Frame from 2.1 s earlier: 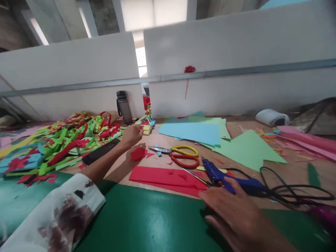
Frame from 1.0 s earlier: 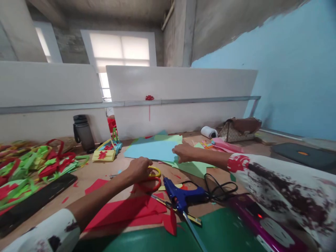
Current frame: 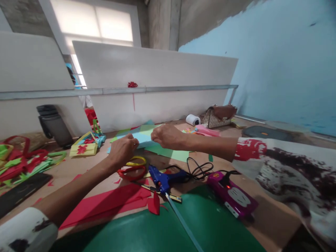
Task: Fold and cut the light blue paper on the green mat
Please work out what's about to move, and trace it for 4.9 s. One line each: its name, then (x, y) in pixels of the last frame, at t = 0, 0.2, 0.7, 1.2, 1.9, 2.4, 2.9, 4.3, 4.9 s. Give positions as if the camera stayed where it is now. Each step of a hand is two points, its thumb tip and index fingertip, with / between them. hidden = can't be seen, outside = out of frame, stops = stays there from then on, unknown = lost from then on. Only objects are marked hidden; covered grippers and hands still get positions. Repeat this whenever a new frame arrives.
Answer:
light blue paper sheet: (141, 138) (139, 141) (131, 152) (128, 154) (126, 157) (129, 155) (117, 156) (130, 106) (141, 130)
light blue paper sheet: hidden hidden hidden hidden hidden hidden hidden (139, 135) (134, 149)
left hand: (136, 144)/(136, 147) (130, 143)/(130, 146) (125, 162)/(125, 165) (126, 163)/(130, 164) (133, 165)/(136, 161) (137, 169)/(144, 164) (147, 167)/(145, 170) (169, 140)/(168, 134) (154, 166)/(153, 163)
right hand: (155, 140)/(155, 144) (157, 140)/(147, 132) (154, 159)/(149, 150) (154, 153)/(152, 158) (153, 160)/(154, 167) (157, 160)/(156, 166) (147, 153)/(150, 150) (169, 101)/(168, 105) (172, 124)/(173, 129)

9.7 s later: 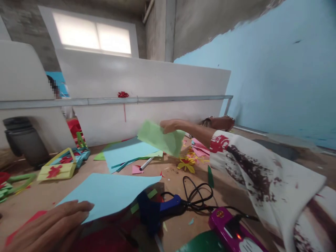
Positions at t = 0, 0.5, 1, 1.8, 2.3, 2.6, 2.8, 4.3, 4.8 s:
light blue paper sheet: hidden (104, 191) (63, 167) (45, 202) (21, 206) (12, 202) (7, 199) (55, 228) (83, 200)
light green paper sheet: (162, 138) (140, 154) stops
long red paper strips: (102, 235) (102, 235) (102, 235) (102, 235) outside hidden hidden (138, 149) (141, 152)
right hand: (157, 129)/(157, 127) (147, 141)/(147, 137) (144, 182)/(145, 176) (116, 238)/(120, 245) outside unknown

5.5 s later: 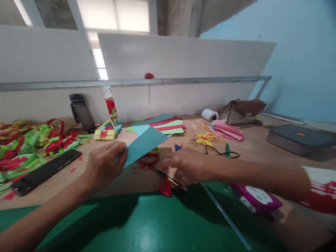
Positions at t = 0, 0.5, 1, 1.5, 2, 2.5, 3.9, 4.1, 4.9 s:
light blue paper sheet: (142, 143) (115, 121) (122, 128) (103, 120) (108, 121) (114, 125) (135, 151) (133, 150) (131, 168)
small red paper scrap: (166, 188) (156, 137) (149, 141) hidden hidden hidden hidden hidden hidden
scissors with red and yellow handles: (148, 157) (148, 157) (148, 157) (148, 157) (148, 157) (141, 154) hidden hidden hidden
yellow and black utility knife: (170, 180) (170, 180) (170, 180) (170, 180) (170, 180) (170, 180) hidden hidden (172, 169)
left hand: (126, 150)/(126, 153) (88, 120)/(87, 122) (98, 125)/(98, 127) (68, 111)/(71, 115) (78, 115)/(81, 118) (85, 119)/(86, 124) (106, 152)/(107, 160) (113, 152)/(114, 158) (95, 167)/(99, 172)
right hand: (179, 174)/(170, 173) (165, 141)/(162, 138) (163, 160)/(162, 155) (134, 139)/(137, 137) (137, 146)/(139, 141) (146, 154)/(147, 149) unknown

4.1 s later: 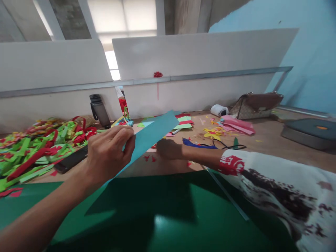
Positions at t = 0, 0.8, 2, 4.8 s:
light blue paper sheet: (148, 136) (146, 151) (133, 172) (152, 196)
left hand: (133, 137)/(134, 141) (119, 148)/(123, 151) (149, 188)/(151, 194) (143, 206)/(139, 216)

